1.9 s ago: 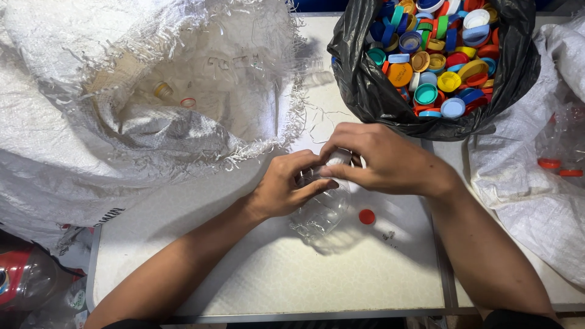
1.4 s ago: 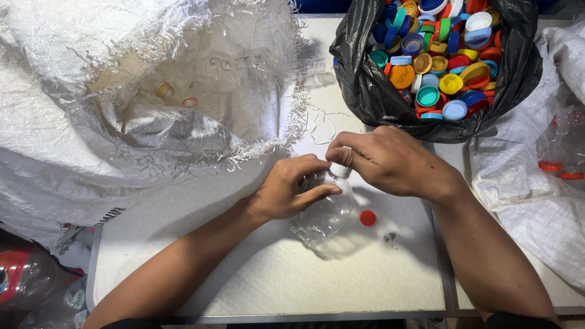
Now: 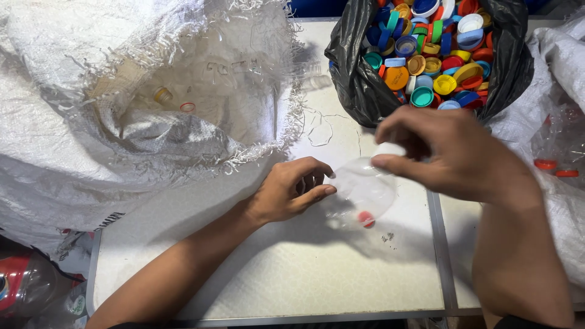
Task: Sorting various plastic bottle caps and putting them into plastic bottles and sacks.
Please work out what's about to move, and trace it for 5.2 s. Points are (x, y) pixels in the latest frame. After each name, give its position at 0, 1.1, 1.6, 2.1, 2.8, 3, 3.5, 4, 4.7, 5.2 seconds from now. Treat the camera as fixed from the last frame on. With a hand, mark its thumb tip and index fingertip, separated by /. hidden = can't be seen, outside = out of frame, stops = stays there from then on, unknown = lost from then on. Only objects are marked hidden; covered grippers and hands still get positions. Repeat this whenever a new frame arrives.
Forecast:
squat clear plastic bottle with white cap: (367, 186) (429, 165) (429, 168) (428, 170) (411, 214) (411, 214) (411, 214) (411, 214) (433, 224) outside
teal bottle cap: (421, 97) (421, 97) (421, 97) (421, 97) (407, 106) (410, 104) (430, 92) (288, 140) (231, 130) (231, 130)
left hand: (332, 191)/(330, 176) (332, 192)/(329, 186) (334, 195)/(331, 187) (333, 195)/(331, 187) (336, 195)/(333, 188) (336, 196)/(333, 188) (335, 196)/(332, 188) (346, 212)/(349, 192) (338, 199)/(344, 175) (346, 199)/(351, 179)
right hand: (377, 168)/(384, 142) (440, 99)/(450, 83) (434, 103)/(445, 82) (429, 104)/(440, 83) (403, 117)/(407, 91) (407, 114)/(410, 89) (430, 102)/(426, 80) (442, 75)/(439, 68) (402, 183)/(416, 166) outside

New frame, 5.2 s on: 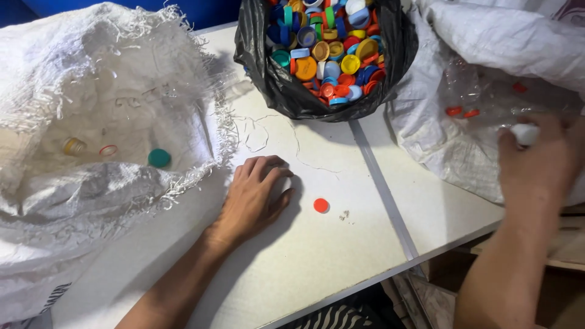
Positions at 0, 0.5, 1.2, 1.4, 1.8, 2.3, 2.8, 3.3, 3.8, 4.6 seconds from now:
squat clear plastic bottle with white cap: (521, 157) hidden hidden hidden hidden hidden (466, 102) stops
red bottle cap: (321, 206) (321, 205) (258, 141) (196, 135) (171, 168) stops
long-necked clear plastic bottle: (210, 99) (210, 99) (210, 99) (210, 99) (199, 92) (285, 72) (300, 160) (286, 149) (289, 147) (279, 142)
white bottle cap: (356, 6) (356, 6) (356, 6) (356, 6) (356, 6) (356, 6) (354, 11) (359, 2) (349, 18) (334, 75)
left hand: (290, 193)/(289, 173) (310, 238)/(320, 219) (258, 182)/(248, 159) (258, 176)/(252, 171) (256, 174)/(253, 170) (262, 188)/(217, 153) (270, 186)/(262, 160) (265, 180)/(256, 157) (265, 180)/(254, 156) (259, 174)/(248, 153)
right hand: (506, 137)/(523, 129) (435, 128)/(454, 113) (250, 144)/(252, 136) (195, 120)/(187, 110) (222, 95)/(207, 84) (306, 31)/(318, 18) (337, 14)/outside (349, 12)/outside (337, 6)/(340, 3) (331, 72)/(336, 57)

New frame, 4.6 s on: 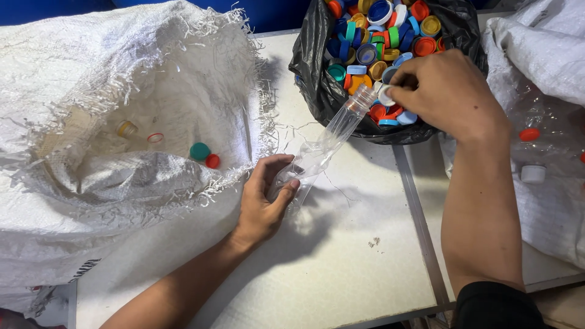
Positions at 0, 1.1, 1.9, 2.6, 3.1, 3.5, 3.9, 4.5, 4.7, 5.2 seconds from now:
long-necked clear plastic bottle: (320, 154) (322, 151) (321, 150) (321, 153) (329, 163) (327, 159) (327, 160) (331, 165) stops
white bottle cap: (387, 95) (380, 87) (375, 81) (377, 93) (388, 117) (382, 110) (382, 110) (389, 121) (396, 128) (392, 124)
right hand: (389, 94)/(397, 78) (386, 75)/(374, 60) (376, 77)/(385, 68) (379, 110)/(374, 82) (365, 101)/(364, 98) (396, 114)/(380, 83) (388, 96)/(375, 83) (381, 118)/(371, 90) (372, 114)/(364, 91) (359, 110)/(357, 91)

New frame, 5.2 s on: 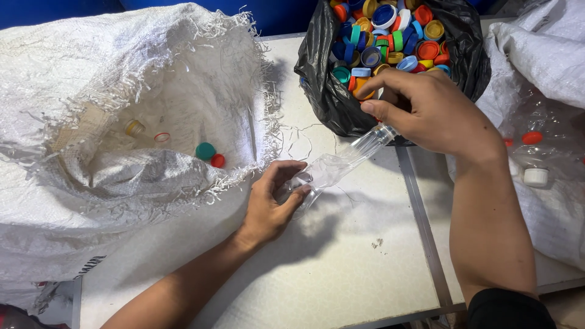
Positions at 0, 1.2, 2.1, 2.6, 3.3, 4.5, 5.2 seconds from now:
long-necked clear plastic bottle: (339, 165) (341, 167) (344, 174) (346, 169) (422, 42) (384, 60) (384, 60)
white bottle cap: (397, 126) (400, 124) hidden hidden (536, 55) (426, 115) (426, 115)
left hand: (307, 189)/(301, 167) (310, 190)/(304, 167) (316, 195)/(310, 170) (316, 195)/(309, 167) (309, 188)/(303, 164) (326, 205)/(324, 196) (313, 206)/(312, 196)
right hand: (364, 111)/(362, 93) (372, 146)/(365, 108) (352, 148)/(354, 107) (364, 154)/(356, 124) (484, 70)/(495, 49) (319, 156)/(320, 125) (205, 181)/(169, 165)

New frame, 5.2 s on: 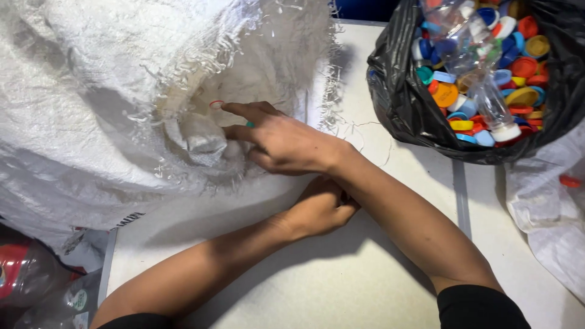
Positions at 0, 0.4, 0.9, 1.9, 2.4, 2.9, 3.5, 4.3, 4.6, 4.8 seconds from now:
clear plastic bottle with red neck ring: hidden hidden hidden (302, 76) (350, 141) (347, 134) (352, 136) (353, 139) stops
left hand: (358, 203)/(357, 193) (339, 188)/(341, 181) (323, 170)/(324, 163) (380, 218)/(373, 215) (349, 160)/(353, 141) (345, 154)/(355, 149) (349, 156)/(356, 154) (353, 161)/(362, 159) (357, 164)/(365, 164) (356, 164)/(363, 167)
right hand: (258, 155)/(228, 132) (247, 144)/(207, 115) (209, 107)/(205, 83) (336, 117)/(347, 96) (383, 171)/(387, 165) (375, 169)/(381, 155) (384, 166)/(387, 158) (389, 161)/(403, 144) (395, 154)/(405, 136) (395, 153)/(404, 138)

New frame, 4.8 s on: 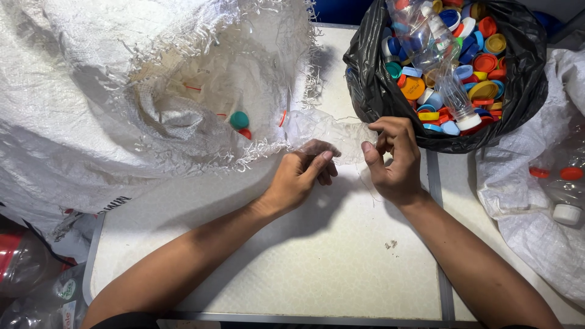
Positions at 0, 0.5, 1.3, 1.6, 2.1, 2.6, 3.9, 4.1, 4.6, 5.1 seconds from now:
left hand: (329, 154)/(337, 158) (330, 157)/(337, 159) (334, 161)/(337, 164) (337, 165)/(338, 166) (336, 163)/(337, 166) (334, 160)/(334, 163) (332, 157)/(329, 160) (332, 158)/(330, 160) (337, 164)/(328, 164) (338, 164)/(326, 169)
right hand: (365, 144)/(372, 129) (365, 145)/(372, 134) (364, 144)/(368, 134) (365, 145)/(367, 136) (362, 148)/(369, 132) (345, 164)/(360, 130) (339, 169)/(358, 137) (339, 166)/(355, 130) (339, 164)/(349, 123) (339, 163)/(346, 126)

